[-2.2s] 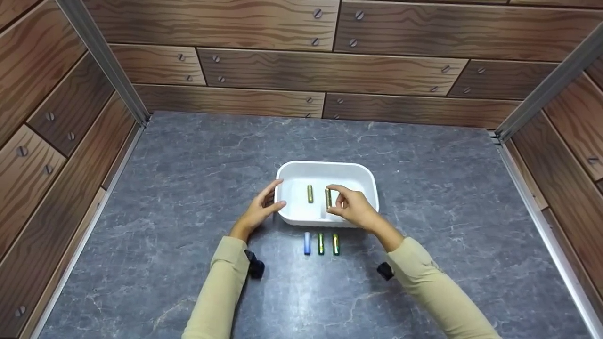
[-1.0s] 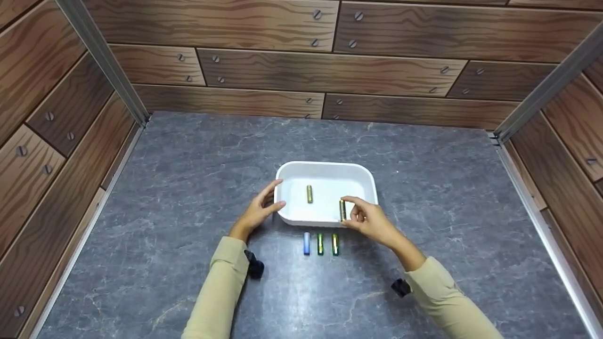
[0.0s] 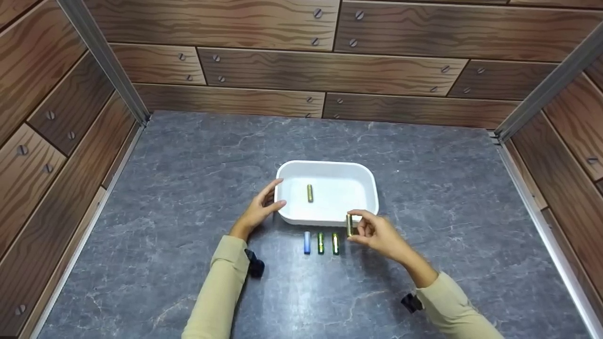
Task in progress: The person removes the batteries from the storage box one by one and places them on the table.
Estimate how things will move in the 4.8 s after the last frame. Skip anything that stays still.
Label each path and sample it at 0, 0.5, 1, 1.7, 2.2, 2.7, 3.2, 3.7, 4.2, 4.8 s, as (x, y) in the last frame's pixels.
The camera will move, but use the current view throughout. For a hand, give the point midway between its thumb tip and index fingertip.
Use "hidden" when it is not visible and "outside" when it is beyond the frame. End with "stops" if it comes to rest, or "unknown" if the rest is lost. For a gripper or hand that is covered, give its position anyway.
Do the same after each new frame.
gold AA battery: (350, 225) (350, 234) (352, 238) (350, 244) stops
right hand: (355, 230) (356, 238) (357, 243) (356, 247) (357, 248) (357, 246) (355, 245) (346, 238) (337, 228) (332, 214)

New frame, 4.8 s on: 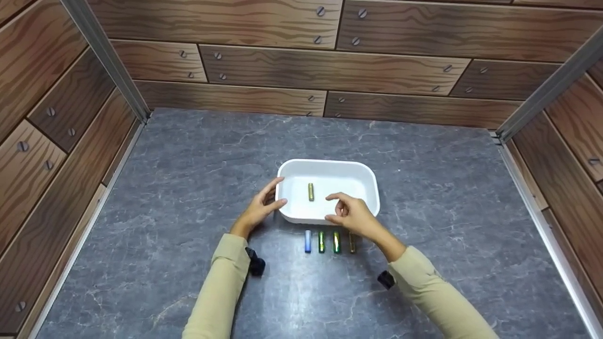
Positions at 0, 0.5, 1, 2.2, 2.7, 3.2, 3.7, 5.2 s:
gold AA battery: (311, 192) (311, 192) (311, 192) (311, 192) (312, 191) (310, 190) (306, 189) (300, 201)
right hand: (334, 213) (332, 204) (327, 201) (321, 194) (320, 196) (319, 196) (315, 194) (307, 207)

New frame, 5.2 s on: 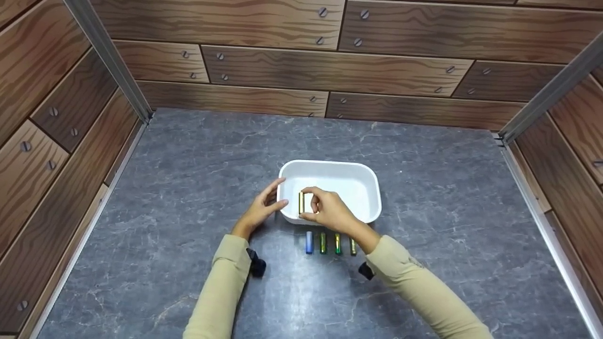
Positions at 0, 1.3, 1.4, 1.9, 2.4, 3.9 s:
gold AA battery: (301, 202) (299, 230) (297, 232) (293, 240) stops
right hand: (309, 208) (306, 234) (305, 237) (301, 245) stops

